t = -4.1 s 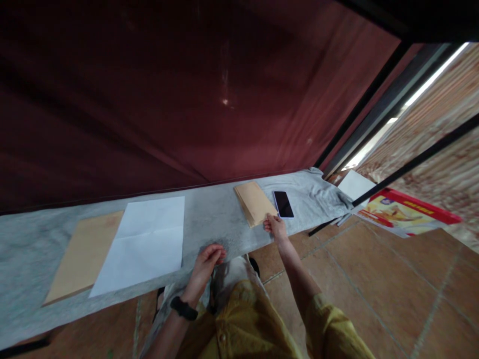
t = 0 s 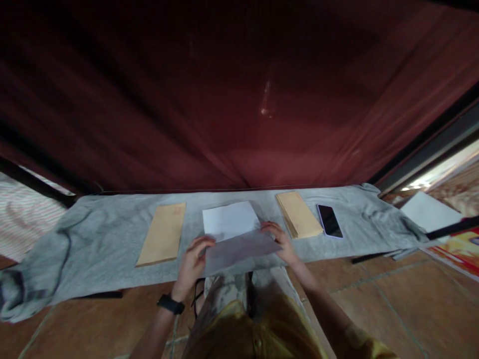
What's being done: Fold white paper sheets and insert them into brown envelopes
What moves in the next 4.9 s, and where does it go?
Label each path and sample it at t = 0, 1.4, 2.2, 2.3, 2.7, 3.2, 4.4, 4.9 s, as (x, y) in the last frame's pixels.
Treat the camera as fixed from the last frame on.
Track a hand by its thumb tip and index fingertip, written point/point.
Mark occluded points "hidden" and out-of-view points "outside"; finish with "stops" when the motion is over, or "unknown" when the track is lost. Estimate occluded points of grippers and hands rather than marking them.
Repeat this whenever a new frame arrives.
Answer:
white paper sheet: (237, 236) (233, 239) (232, 221) (231, 223) (230, 219) (231, 222) stops
left hand: (211, 251)/(215, 248) (212, 246)/(217, 242) (209, 240)/(208, 234) (209, 237)/(208, 232) (209, 234)/(202, 222) (209, 236)/(207, 225) (227, 228)/(230, 216) (223, 222)/(219, 211)
right hand: (264, 239)/(261, 234) (261, 241)/(253, 236) (259, 233)/(255, 231) (257, 231)/(255, 229) (257, 227)/(256, 221) (257, 229)/(255, 221) (227, 220)/(225, 213) (234, 219)/(235, 210)

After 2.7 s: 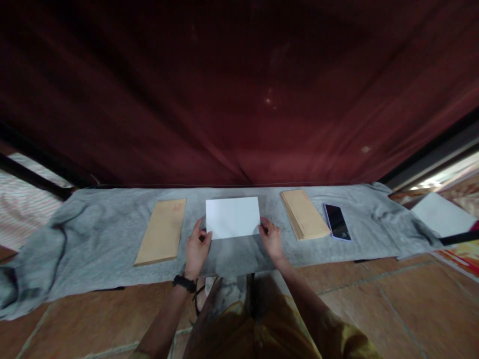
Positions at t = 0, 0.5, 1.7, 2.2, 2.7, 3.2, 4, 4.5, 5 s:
left hand: (210, 233)/(203, 220) (211, 235)/(208, 223) (229, 226)/(232, 213) (225, 219)/(221, 208) (215, 221)/(209, 211) (243, 223)/(242, 211) (234, 238)/(231, 224) (245, 234)/(241, 222) (239, 225)/(241, 213)
right hand: (261, 226)/(259, 220) (260, 228)/(259, 219) (230, 218)/(227, 211) (237, 217)/(238, 207) (246, 217)/(247, 206) (248, 217)/(248, 207) (254, 215)/(254, 206) (255, 216)/(252, 207) (265, 215)/(263, 206)

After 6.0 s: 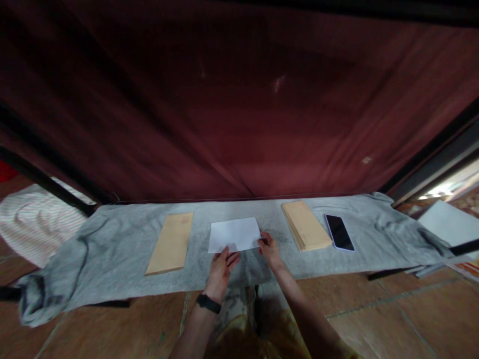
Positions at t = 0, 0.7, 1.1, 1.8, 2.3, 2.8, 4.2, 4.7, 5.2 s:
left hand: (228, 251)/(228, 252) (236, 252)/(241, 243) (234, 234)/(238, 227) (235, 259)/(241, 247) (228, 251)/(230, 238) (225, 241)/(222, 229) (212, 246)/(207, 236) (211, 247)/(208, 237) (234, 260)/(232, 240)
right hand: (258, 240)/(257, 235) (242, 260)/(237, 252) (240, 263)/(235, 255) (245, 259)/(237, 251) (235, 246)/(230, 237) (239, 235)/(238, 225) (257, 231)/(258, 225) (253, 231)/(252, 232) unknown

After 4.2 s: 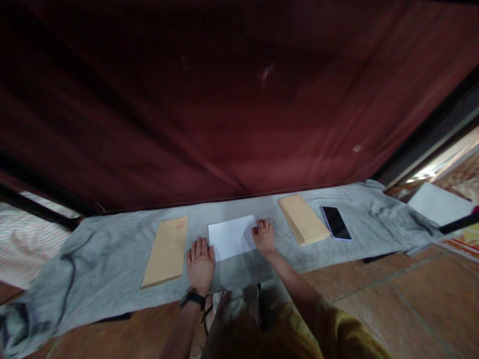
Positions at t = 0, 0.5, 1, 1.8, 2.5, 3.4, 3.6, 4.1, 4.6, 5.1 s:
white paper sheet: (233, 237) (231, 236) (233, 239) (252, 212) (237, 260) (237, 249) (240, 252) (243, 255) (243, 250) (242, 245)
left hand: (210, 250)/(205, 240) (209, 251)/(206, 241) (235, 262)/(230, 242) (234, 263)/(223, 242) (219, 279)/(227, 263) (217, 263)/(224, 252) (220, 264)/(229, 257) (221, 272)/(234, 261) (221, 266)/(232, 257) (222, 260)/(228, 257)
right hand: (256, 229)/(256, 223) (251, 230)/(250, 231) unknown

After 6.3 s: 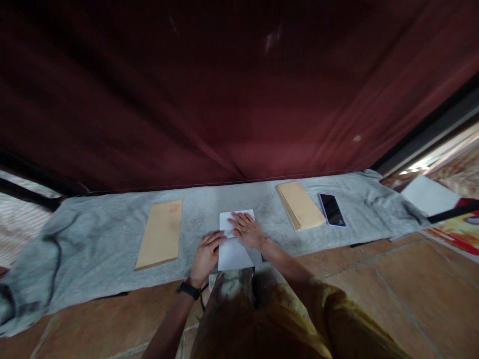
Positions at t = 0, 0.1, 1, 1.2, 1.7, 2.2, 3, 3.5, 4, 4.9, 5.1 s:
white paper sheet: (236, 240) (239, 239) (239, 240) (241, 240) (241, 238) (239, 240) (237, 225) stops
left hand: (219, 246)/(228, 240) (219, 246)/(229, 240) (230, 233)/(236, 222) (248, 229)/(247, 216) (229, 233)/(224, 220) (211, 259)/(223, 243) (221, 238)/(219, 226) (223, 233)/(218, 219) (244, 238)/(245, 224) (224, 236)/(220, 221) (223, 236)/(219, 222)
right hand: (233, 232)/(228, 222) (236, 231)/(232, 220) (255, 234)/(251, 222) (253, 235)/(250, 222) (254, 235)/(251, 222) (263, 255)/(254, 239) (256, 231)/(254, 227) (256, 228)/(254, 218) (253, 227)/(250, 220) (244, 224)/(246, 210) (247, 221)/(249, 209)

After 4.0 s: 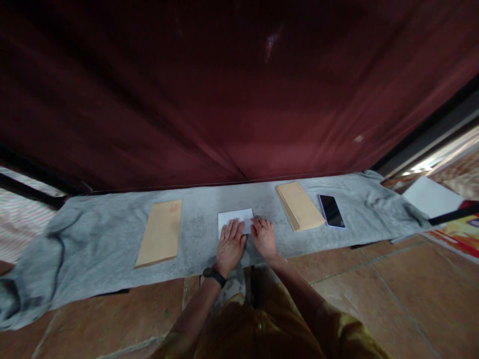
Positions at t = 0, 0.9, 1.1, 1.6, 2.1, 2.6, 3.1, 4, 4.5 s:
left hand: (243, 237)/(243, 223) (223, 235)/(219, 220) (222, 235)/(219, 221) (223, 236)/(218, 223) (223, 236)/(222, 223) (239, 228)/(238, 217) (232, 229)/(226, 216) (250, 251)/(249, 235) (242, 252)/(237, 235)
right hand: (252, 226)/(249, 220) (243, 223)/(245, 210) (246, 220)/(248, 208) (252, 213)/(250, 212) (249, 217)/(244, 210) (241, 234)/(241, 221) (247, 235)/(251, 220) (252, 235)/(255, 220) (255, 237)/(251, 226)

